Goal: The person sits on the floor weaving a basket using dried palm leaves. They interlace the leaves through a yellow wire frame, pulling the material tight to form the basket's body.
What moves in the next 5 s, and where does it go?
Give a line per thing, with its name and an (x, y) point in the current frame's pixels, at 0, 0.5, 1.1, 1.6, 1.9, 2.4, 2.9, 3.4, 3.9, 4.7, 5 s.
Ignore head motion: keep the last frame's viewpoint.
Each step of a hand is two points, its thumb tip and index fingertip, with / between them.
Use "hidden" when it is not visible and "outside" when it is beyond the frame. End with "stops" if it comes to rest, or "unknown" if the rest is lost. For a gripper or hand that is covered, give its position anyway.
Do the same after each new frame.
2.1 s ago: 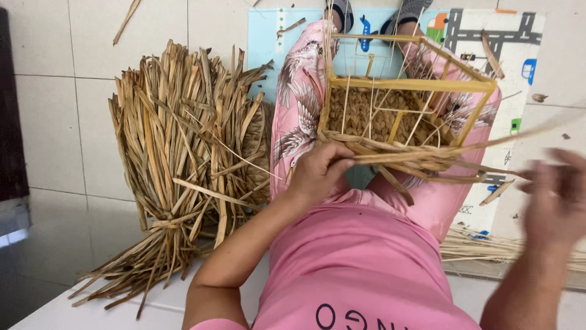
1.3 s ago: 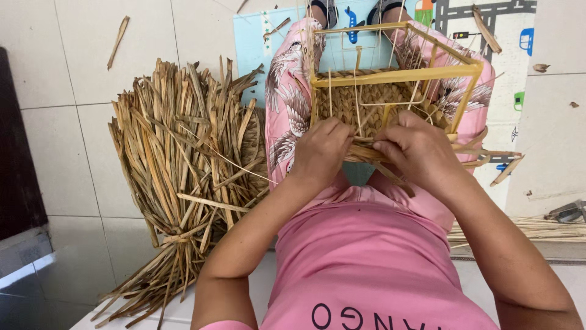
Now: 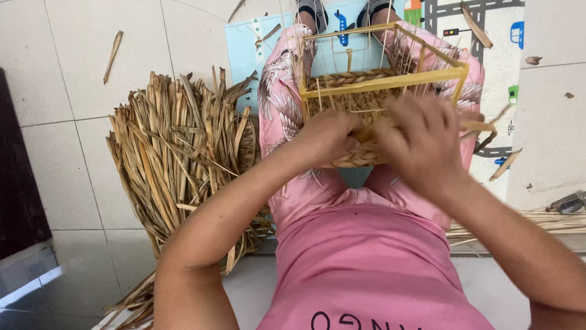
left hand: (355, 145)/(358, 136) (359, 148)/(355, 138) (358, 134)/(360, 127) (355, 134)/(353, 134) (359, 128)/(361, 129) (367, 136)/(360, 133) (361, 133)/(363, 131) stops
right hand: (383, 140)/(380, 128) (366, 170)/(366, 160) (381, 159)/(379, 163) (376, 149)/(386, 144) (376, 173)/(387, 160) (412, 149)/(426, 127) (384, 146)/(382, 144) (379, 122)/(379, 111) (392, 142)/(392, 139) (409, 128)/(428, 112) (482, 120)/(499, 110)

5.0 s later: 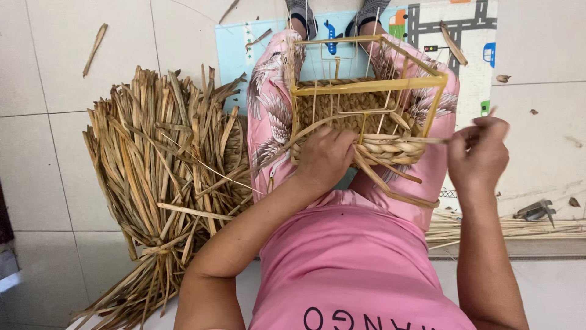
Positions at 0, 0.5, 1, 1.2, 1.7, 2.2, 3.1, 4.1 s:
left hand: (352, 145)/(352, 140) (350, 149)/(349, 143) (349, 147)/(351, 135) (348, 143)/(346, 139) (370, 134)/(369, 135) (364, 140)/(366, 139) (370, 144)/(365, 139) (367, 145)/(365, 146)
right hand: (463, 134)/(478, 126) (392, 128)/(404, 125) (457, 124)/(467, 128) (542, 157)/(549, 145) (401, 195)/(417, 167) (390, 147)/(396, 145) (380, 160)/(379, 159) (396, 153)/(399, 130)

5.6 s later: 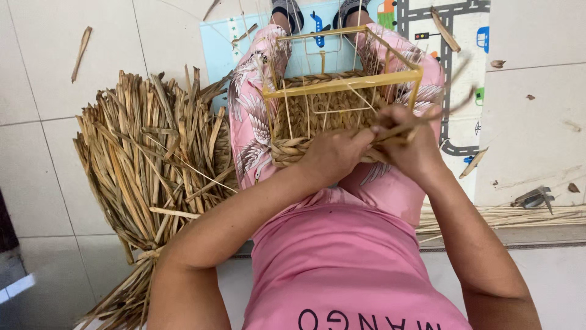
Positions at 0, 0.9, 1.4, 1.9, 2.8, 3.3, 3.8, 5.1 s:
left hand: (367, 143)/(368, 139) (371, 129)/(370, 127) (390, 155)/(376, 140) (385, 135)/(386, 126) (383, 134)/(388, 127) (391, 131)/(390, 131) (398, 141)/(396, 137) (386, 135)/(391, 133)
right hand: (378, 134)/(382, 128) (392, 151)/(400, 146) (397, 155)/(402, 141) (397, 136)/(398, 125) (406, 144)/(407, 126) (416, 147)/(422, 143) (417, 127)/(421, 111) (443, 123)/(445, 116)

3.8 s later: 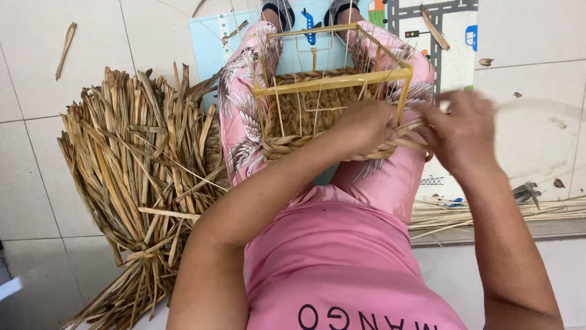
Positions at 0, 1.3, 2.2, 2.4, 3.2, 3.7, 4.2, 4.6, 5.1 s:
woven basket with yellow wire frame: (331, 97) (332, 97) (329, 95) (328, 96) (324, 95) (322, 88) (335, 101) (367, 91) (361, 91)
left hand: (393, 137)/(392, 134) (382, 132)/(387, 130) (397, 123)/(390, 115) (405, 123)/(404, 122) (386, 129)/(394, 122) (341, 133)/(355, 116) (269, 168)/(269, 172) (287, 128)/(281, 125) (272, 129)/(274, 125)
right hand: (412, 124)/(415, 107) (439, 118)/(441, 112) (417, 136)/(417, 134) (446, 135)/(433, 139) (437, 109)/(448, 111) (393, 106)/(411, 87) (473, 58)/(456, 53) (458, 82)/(467, 74) (421, 102)/(462, 75)

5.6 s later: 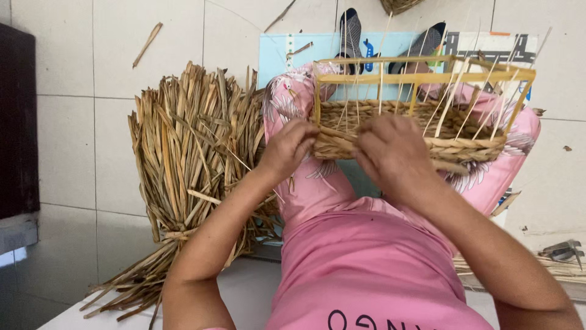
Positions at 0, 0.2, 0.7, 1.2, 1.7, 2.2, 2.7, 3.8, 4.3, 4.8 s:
left hand: (315, 140)/(317, 131) (312, 143)/(317, 132) (319, 144)/(322, 131) (330, 143)/(328, 136) (330, 137)/(332, 134) (334, 133)/(333, 125) (342, 138)/(342, 134) (343, 149)/(338, 139) (351, 146)/(347, 135) (350, 135)/(346, 136)
right hand: (348, 149)/(356, 142) (347, 149)/(346, 139) (345, 153)/(339, 138) (351, 154)/(347, 162) (367, 156)/(355, 146) (370, 156)/(374, 151) (332, 185)/(339, 165) (349, 132)/(345, 118) (402, 131)/(412, 104) (358, 148)/(370, 148)

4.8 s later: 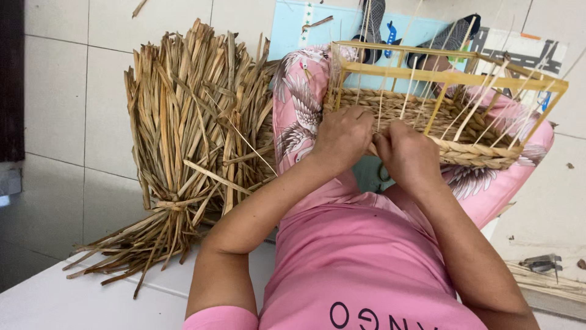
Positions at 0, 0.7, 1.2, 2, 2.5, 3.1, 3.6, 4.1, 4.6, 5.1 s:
woven basket with yellow wire frame: (435, 110) (409, 105) (399, 107) (437, 107) (449, 106) (446, 105) (444, 104) (441, 100) (437, 104) (436, 103)
single pale dried palm leaf strip: (223, 180) (223, 182) (108, 172) (455, 158) (493, 149) (496, 156) (512, 122) (538, 138) (529, 133) (534, 150)
left hand: (370, 124)/(366, 124) (210, 165)/(199, 172) (181, 129)/(180, 119) (374, 137)/(372, 129) (359, 140)/(357, 139) (372, 129)/(375, 123) (375, 127)/(373, 123) (372, 127)/(375, 122) (369, 129)/(371, 125) (383, 129)/(388, 121)
right hand: (376, 138)/(388, 139) (432, 138)/(447, 130) (357, 153)/(368, 132) (387, 149)/(391, 143) (375, 134)/(378, 118) (395, 164)/(398, 153) (388, 122)/(386, 100) (449, 130)/(461, 106) (409, 131)/(419, 128) (399, 162)/(411, 149)

